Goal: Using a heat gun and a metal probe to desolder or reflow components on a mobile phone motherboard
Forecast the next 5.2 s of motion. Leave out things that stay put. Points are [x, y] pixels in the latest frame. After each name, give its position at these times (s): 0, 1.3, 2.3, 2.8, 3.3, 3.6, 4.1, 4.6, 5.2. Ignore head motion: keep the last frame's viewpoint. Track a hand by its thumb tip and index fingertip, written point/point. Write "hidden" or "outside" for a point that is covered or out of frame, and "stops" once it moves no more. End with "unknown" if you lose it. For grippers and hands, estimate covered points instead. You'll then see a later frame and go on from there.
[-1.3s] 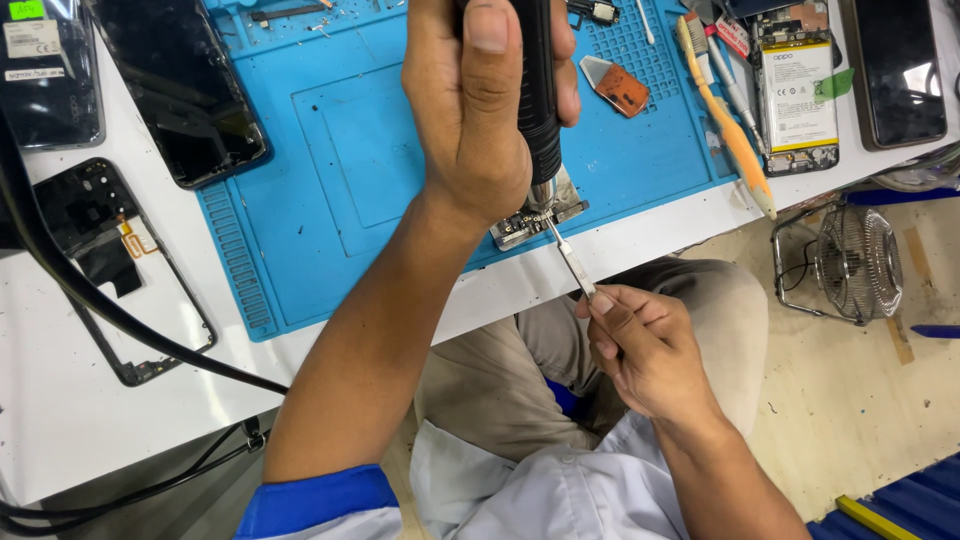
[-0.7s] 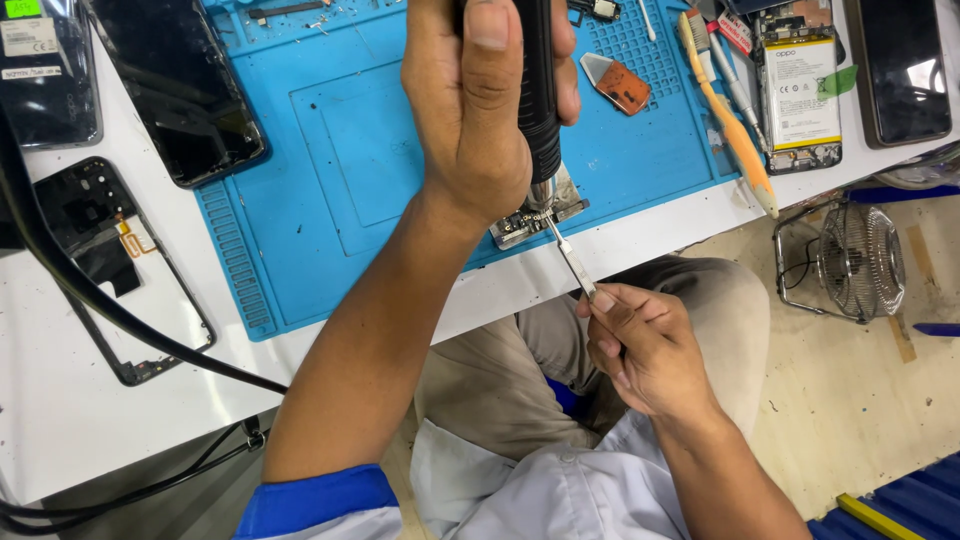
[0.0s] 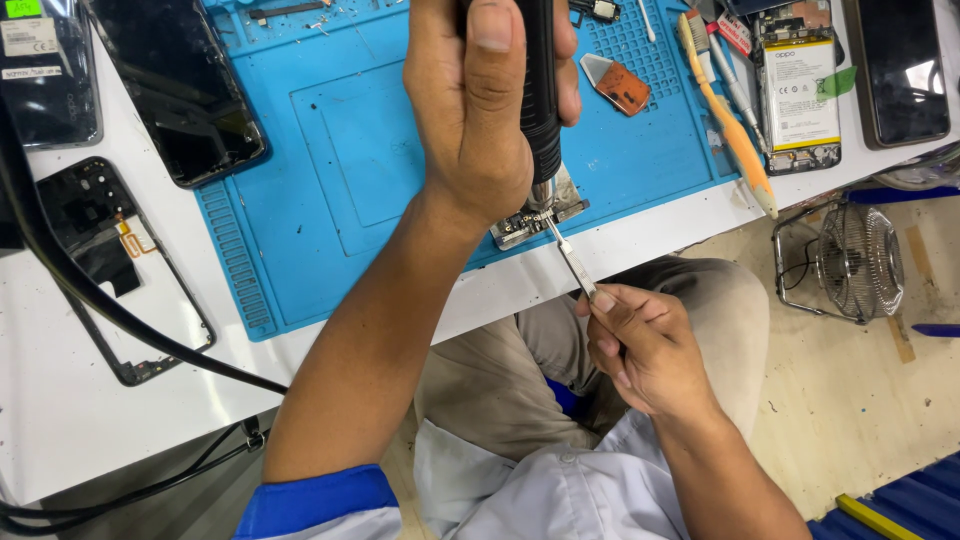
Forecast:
right hand: [601, 293]/[578, 312] [595, 302]/[570, 302] [602, 293]/[580, 313] [601, 296]/[573, 307] [604, 295]/[582, 312] [600, 297]/[573, 310] [599, 295]/[572, 306] [601, 297]/[592, 280] [599, 293]/[575, 305]

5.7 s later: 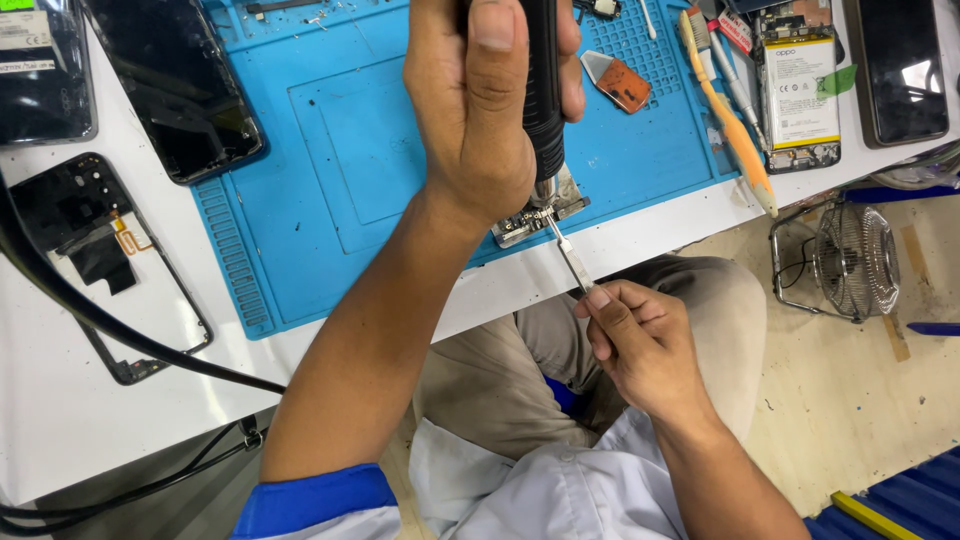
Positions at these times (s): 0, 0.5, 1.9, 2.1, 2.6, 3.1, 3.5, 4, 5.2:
right hand: [598, 291]/[576, 313] [594, 286]/[567, 317] [598, 288]/[591, 332] [598, 288]/[592, 333] [601, 287]/[594, 333] [597, 288]/[588, 332] [596, 289]/[586, 330] [599, 286]/[594, 330] [598, 288]/[594, 329]

